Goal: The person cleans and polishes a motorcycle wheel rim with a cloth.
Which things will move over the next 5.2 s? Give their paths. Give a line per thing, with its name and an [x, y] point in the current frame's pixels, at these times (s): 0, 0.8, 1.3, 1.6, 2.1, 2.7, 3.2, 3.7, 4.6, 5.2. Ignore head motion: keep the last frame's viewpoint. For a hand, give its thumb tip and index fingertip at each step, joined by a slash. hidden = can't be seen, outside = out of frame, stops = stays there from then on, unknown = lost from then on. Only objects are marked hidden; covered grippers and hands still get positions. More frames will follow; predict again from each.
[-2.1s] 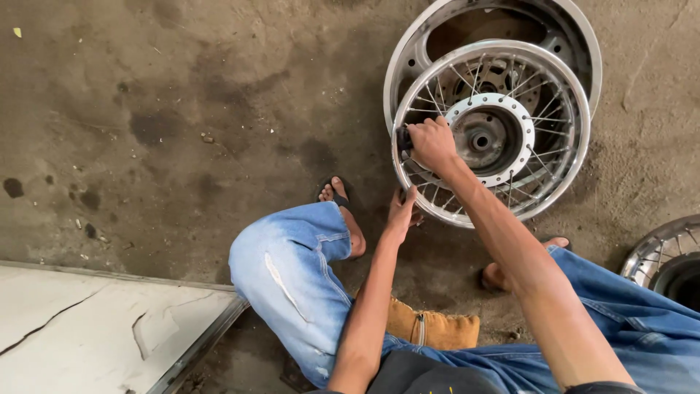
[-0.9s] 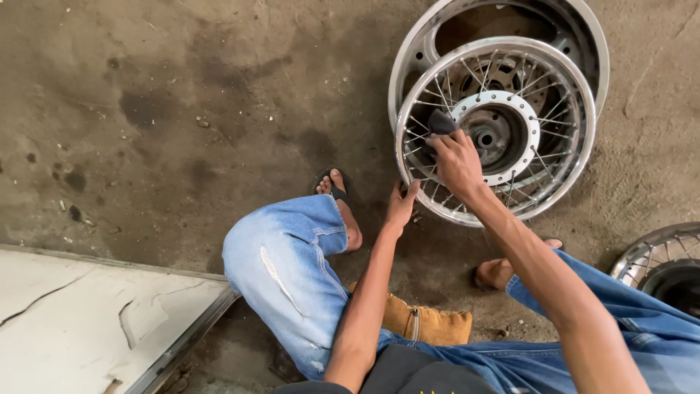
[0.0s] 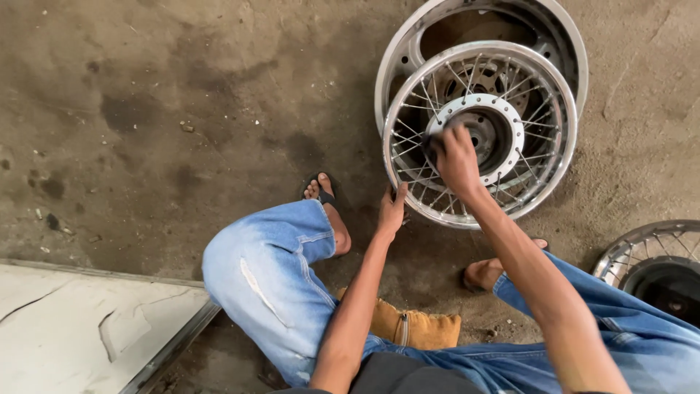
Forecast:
dark polishing cloth: [434, 147] [418, 143] [438, 147] [410, 144] [422, 144] [415, 135] [461, 139] [422, 146] [444, 169] [391, 120]
left hand: [406, 183]/[396, 178] [405, 185]/[401, 179] [405, 185]/[403, 179] [404, 187]/[399, 176] [400, 182]/[397, 176] [402, 183]/[399, 176] [395, 167]/[390, 163] [385, 166]/[387, 163] [394, 181]/[395, 175] [385, 178]/[396, 181]
right hand: [437, 147]/[439, 136] [408, 142]/[407, 133] [432, 164]/[422, 148] [409, 165]/[399, 151] [435, 172]/[422, 157] [421, 149]/[410, 131] [470, 133]/[485, 124] [421, 161]/[418, 133] [444, 188]/[429, 166] [388, 128]/[393, 106]

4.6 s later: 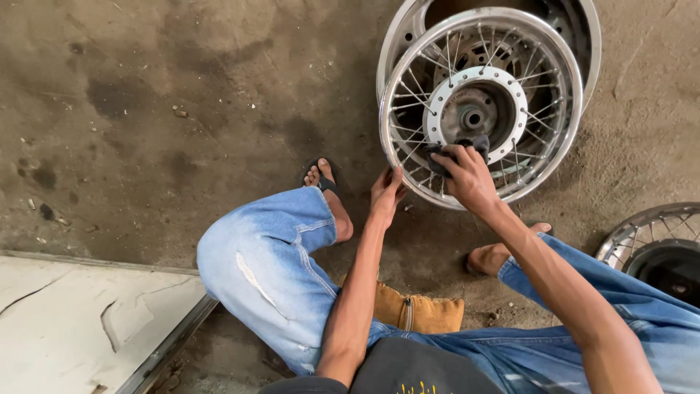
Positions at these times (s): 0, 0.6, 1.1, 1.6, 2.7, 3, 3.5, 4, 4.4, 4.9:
dark polishing cloth: [451, 156] [395, 105] [408, 103] [402, 127] [411, 164] [403, 110] [417, 167] [417, 172] [397, 122] [402, 140]
chrome wire-spoked wheel with silver hub: [480, 109] [486, 109] [495, 107] [489, 109] [485, 103] [494, 101] [494, 112] [485, 107] [487, 104] [491, 110]
left hand: [398, 169]/[399, 162] [388, 165]/[399, 169] [395, 161]/[386, 143] [391, 166]/[387, 149] [389, 159]/[396, 150] [393, 159]/[393, 150] [396, 161]/[397, 148] [394, 154]/[391, 141] [391, 159]/[384, 144] [396, 159]/[391, 139]
right hand: [450, 176]/[434, 154] [391, 114]/[397, 91] [409, 100]/[414, 81] [405, 125]/[406, 108] [407, 172]/[411, 156] [390, 111]/[404, 105] [415, 172]/[418, 162] [414, 173]/[422, 164] [392, 123]/[402, 111] [398, 140]/[403, 131]

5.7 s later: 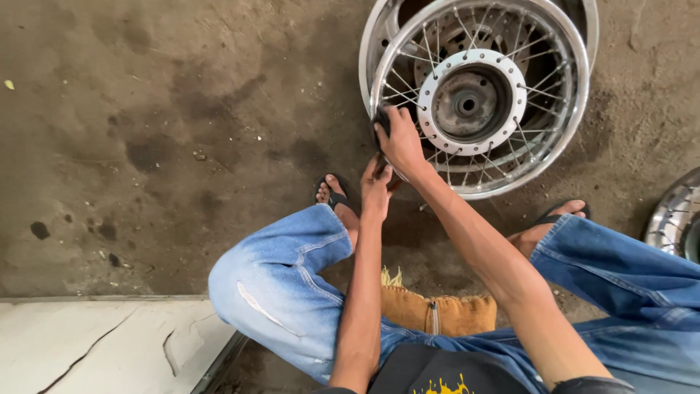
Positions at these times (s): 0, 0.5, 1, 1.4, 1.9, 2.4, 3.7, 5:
dark polishing cloth: [382, 125] [391, 143] [384, 132] [420, 188] [396, 172] [429, 142] [439, 157] [472, 123]
left hand: [391, 168]/[385, 154] [393, 173]/[386, 158] [395, 183]/[386, 165] [394, 177]/[386, 164] [388, 172]/[385, 163] [385, 167]/[382, 161] [380, 163]/[376, 157] [429, 189]/[412, 176]
right hand: [380, 124]/[387, 109] [379, 147]/[387, 132] [375, 141]/[378, 133] [416, 191]/[419, 181] [389, 169]/[394, 162] [422, 153]/[421, 130] [464, 175]/[427, 158] [473, 143]/[476, 120]

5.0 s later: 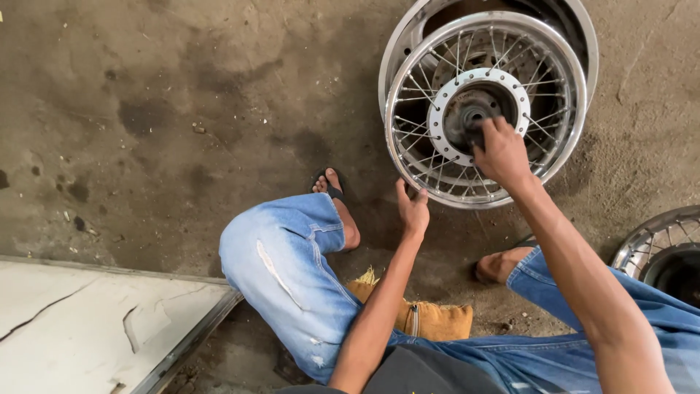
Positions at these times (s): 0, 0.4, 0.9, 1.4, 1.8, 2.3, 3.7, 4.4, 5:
dark polishing cloth: [477, 128] [463, 155] [463, 153] [416, 153] [442, 114] [422, 109] [435, 155] [406, 144] [400, 114]
left hand: [425, 189]/[410, 174] [420, 188]/[405, 173] [403, 166]/[391, 149] [405, 166]/[393, 149] [406, 165]/[394, 150] [408, 166]/[394, 152] [404, 167]/[394, 164] [401, 164]/[396, 164] [396, 164]/[390, 156]
right hand: [476, 147]/[481, 126] [453, 168]/[465, 141] [459, 151]/[469, 134] [411, 177]/[406, 157] [438, 123]/[444, 88] [421, 118]/[424, 103] [449, 159]/[432, 144] [411, 153]/[409, 128] [401, 115]/[408, 94]

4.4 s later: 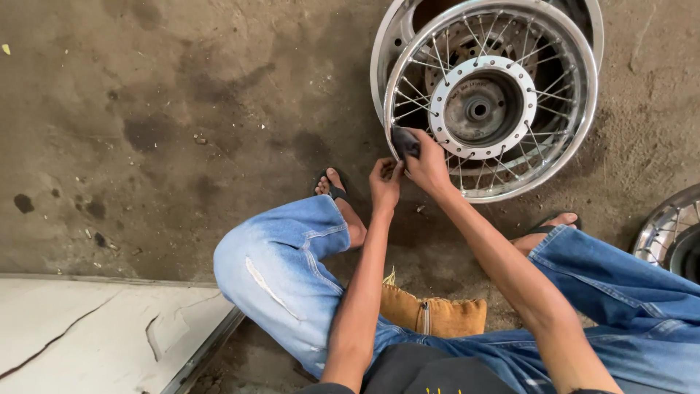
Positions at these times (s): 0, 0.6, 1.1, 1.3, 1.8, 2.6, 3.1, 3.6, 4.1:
dark polishing cloth: [405, 143] [395, 115] [405, 158] [395, 147] [440, 171] [424, 172] [429, 180] [410, 163] [419, 107]
left hand: [403, 163]/[399, 162] [398, 163]/[391, 155] [393, 167]/[383, 144] [392, 165]/[383, 143] [396, 165]/[383, 142] [398, 163]/[388, 151] stops
right hand: [410, 153]/[406, 127] [396, 115]/[402, 93] [409, 161]/[402, 145] [399, 140]/[395, 123] [436, 170]/[440, 148] [420, 179]/[426, 170] [434, 190]/[430, 168] [421, 163]/[411, 150] [425, 127]/[432, 97]

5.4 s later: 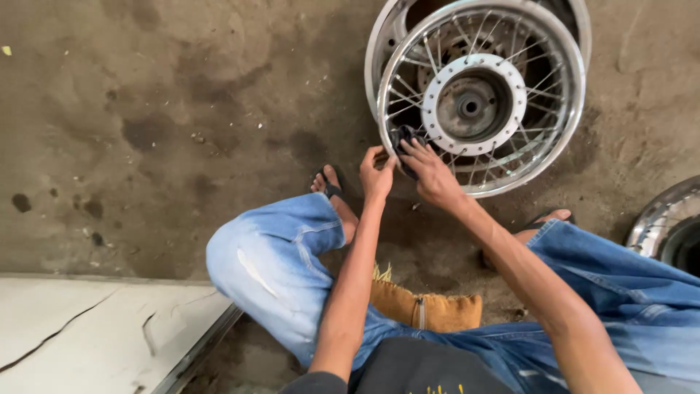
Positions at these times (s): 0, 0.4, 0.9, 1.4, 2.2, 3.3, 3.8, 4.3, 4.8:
dark polishing cloth: [408, 146] [432, 123] [437, 151] [428, 181] [429, 183] [418, 182] [390, 151] [418, 168] [457, 185]
left hand: [393, 161]/[386, 152] [394, 160]/[389, 152] [392, 162]/[387, 154] [392, 160]/[386, 152] [395, 160]/[388, 154] [392, 158]/[385, 154] [376, 136]/[370, 121] [383, 147]/[382, 154] [387, 146]/[384, 151]
right hand: [421, 179]/[399, 159] [445, 147]/[434, 124] [448, 163]/[436, 154] [435, 188]/[429, 175] [436, 199]/[431, 188] [424, 202]/[415, 172] [395, 170]/[391, 141] [417, 190]/[412, 175] [463, 206]/[454, 185]

